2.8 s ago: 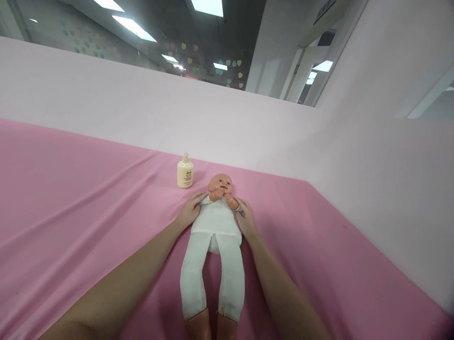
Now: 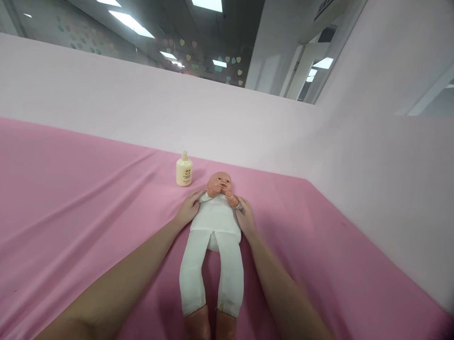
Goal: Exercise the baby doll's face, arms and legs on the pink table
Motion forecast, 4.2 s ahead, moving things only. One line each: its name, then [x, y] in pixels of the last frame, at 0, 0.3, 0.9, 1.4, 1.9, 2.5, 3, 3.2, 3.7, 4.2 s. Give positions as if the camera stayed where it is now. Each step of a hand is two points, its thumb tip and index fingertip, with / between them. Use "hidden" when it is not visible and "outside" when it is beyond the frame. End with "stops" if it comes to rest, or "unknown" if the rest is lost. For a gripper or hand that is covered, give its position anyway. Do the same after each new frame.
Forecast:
left hand: [197, 202]/[207, 190] [197, 202]/[207, 190] [197, 202]/[206, 190] [197, 202]/[206, 190] [197, 202]/[207, 189] [197, 202]/[207, 189] [197, 202]/[206, 189] [197, 202]/[207, 188] [195, 195]/[192, 184] [197, 199]/[197, 187]
right hand: [238, 210]/[233, 195] [237, 209]/[233, 196] [237, 210]/[233, 196] [238, 209]/[233, 195] [238, 209]/[233, 195] [237, 209]/[233, 195] [237, 209]/[233, 195] [237, 209]/[233, 196] [245, 201]/[250, 193] unknown

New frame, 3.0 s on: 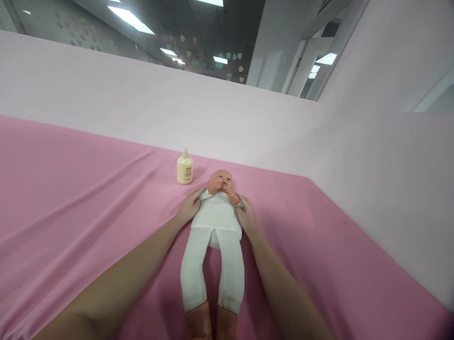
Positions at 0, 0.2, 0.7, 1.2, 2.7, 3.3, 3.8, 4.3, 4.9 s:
left hand: [198, 199]/[207, 187] [198, 200]/[208, 186] [196, 193]/[193, 181] [198, 197]/[198, 185] [199, 200]/[207, 191] [202, 195]/[199, 184] [202, 195]/[191, 187] [201, 197]/[202, 185] [201, 200]/[205, 188]
right hand: [238, 207]/[234, 193] [238, 207]/[234, 193] [246, 199]/[251, 191] unknown

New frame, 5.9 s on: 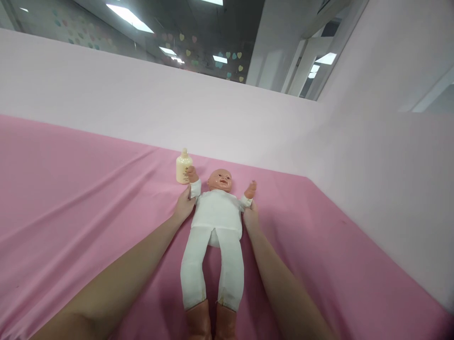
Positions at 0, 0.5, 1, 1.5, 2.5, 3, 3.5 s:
left hand: [197, 197]/[198, 184] [196, 200]/[204, 188] [198, 193]/[192, 188] [192, 191]/[184, 184] [196, 200]/[205, 187] [195, 193]/[190, 186] [198, 195]/[189, 186]
right hand: [242, 203]/[241, 198] [240, 204]/[236, 196] [243, 201]/[257, 193] unknown

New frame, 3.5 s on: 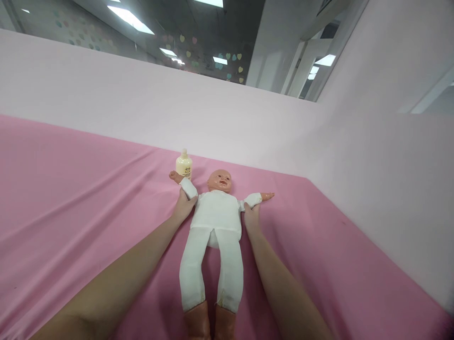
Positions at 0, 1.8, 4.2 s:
left hand: [197, 195]/[189, 186] [195, 201]/[205, 188] [194, 200]/[205, 189]
right hand: [245, 202]/[260, 192] [242, 207]/[238, 194] [241, 208]/[236, 196]

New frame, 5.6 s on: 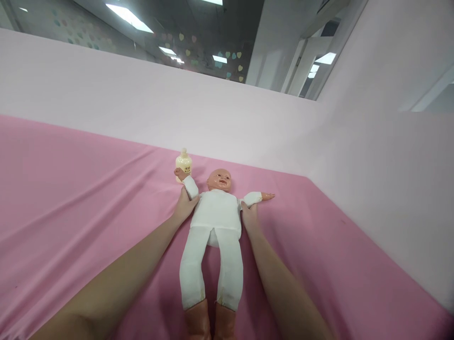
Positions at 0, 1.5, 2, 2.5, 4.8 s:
left hand: [199, 195]/[192, 187] [198, 194]/[193, 186] [187, 187]/[182, 183] [195, 193]/[196, 181] [197, 198]/[203, 186]
right hand: [242, 201]/[254, 192] [240, 201]/[243, 195] [254, 198]/[273, 199] [244, 200]/[248, 185] [240, 205]/[237, 194]

